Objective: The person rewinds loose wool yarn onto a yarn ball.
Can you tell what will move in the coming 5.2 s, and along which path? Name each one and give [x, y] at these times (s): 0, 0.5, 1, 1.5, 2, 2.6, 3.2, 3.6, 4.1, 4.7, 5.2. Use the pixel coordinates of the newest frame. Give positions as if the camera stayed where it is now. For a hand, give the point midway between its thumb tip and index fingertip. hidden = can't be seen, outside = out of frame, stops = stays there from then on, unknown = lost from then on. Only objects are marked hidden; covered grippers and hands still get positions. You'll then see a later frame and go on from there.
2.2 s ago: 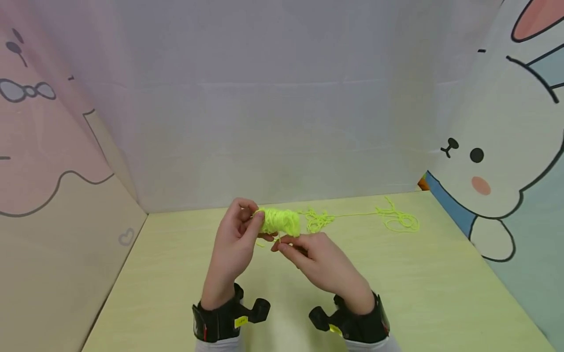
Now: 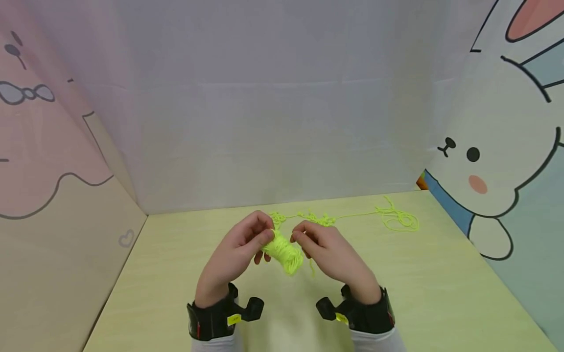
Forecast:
neon yellow-green yarn ball: [283, 251] [288, 242] [285, 223] [285, 228] [282, 246] [277, 229] [285, 225] [284, 225] [275, 233] [285, 254] [284, 228]
left hand: [273, 233] [281, 238] [272, 221] [268, 222] [273, 228] [268, 221] [277, 216] [286, 224] [275, 228] [287, 252] [283, 222]
right hand: [291, 239] [292, 235] [280, 247] [281, 248] [292, 240] [285, 241] [281, 247] [285, 250] [292, 246] [295, 240] [283, 245]

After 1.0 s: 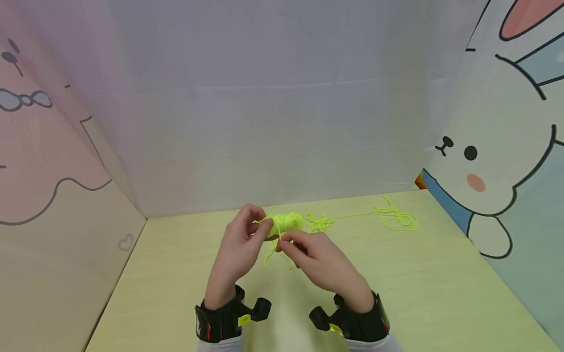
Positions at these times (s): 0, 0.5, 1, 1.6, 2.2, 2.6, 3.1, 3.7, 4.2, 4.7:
neon yellow-green yarn ball: [282, 225] [282, 230] [280, 248] [275, 231] [283, 226] [282, 227] [273, 235] [283, 255] [282, 229] [282, 229]
left hand: [269, 223] [265, 223] [270, 229] [266, 223] [274, 217] [283, 226] [273, 230] [285, 253] [281, 224] [284, 223]
right hand: [278, 248] [278, 250] [290, 241] [283, 242] [279, 249] [282, 252] [290, 248] [293, 241] [280, 247] [282, 247]

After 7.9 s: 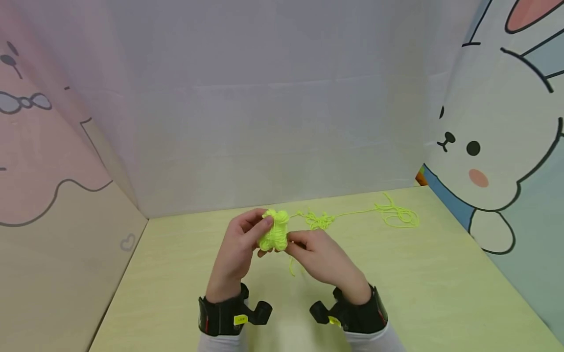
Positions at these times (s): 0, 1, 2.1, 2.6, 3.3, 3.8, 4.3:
neon yellow-green yarn ball: [274, 231] [285, 245] [276, 218] [276, 229] [284, 252] [278, 240] [280, 224]
left hand: [274, 221] [285, 238] [268, 213] [270, 221] [284, 246] [278, 234] [274, 221]
right hand: [280, 248] [288, 232] [275, 250] [281, 248] [294, 233] [287, 236] [276, 243]

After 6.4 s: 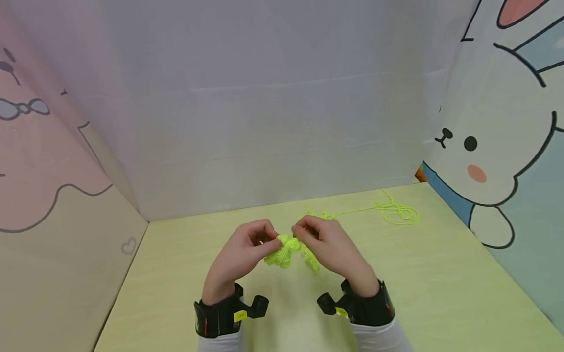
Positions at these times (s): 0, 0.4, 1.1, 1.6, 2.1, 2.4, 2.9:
neon yellow-green yarn ball: [282, 250] [281, 236] [279, 214] [280, 210] [291, 233] [290, 238] [291, 244]
left hand: [280, 244] [280, 231] [269, 211] [267, 208] [281, 227] [283, 232] [286, 241]
right hand: [292, 233] [284, 237] [277, 242] [281, 237] [294, 230] [296, 228] [300, 228]

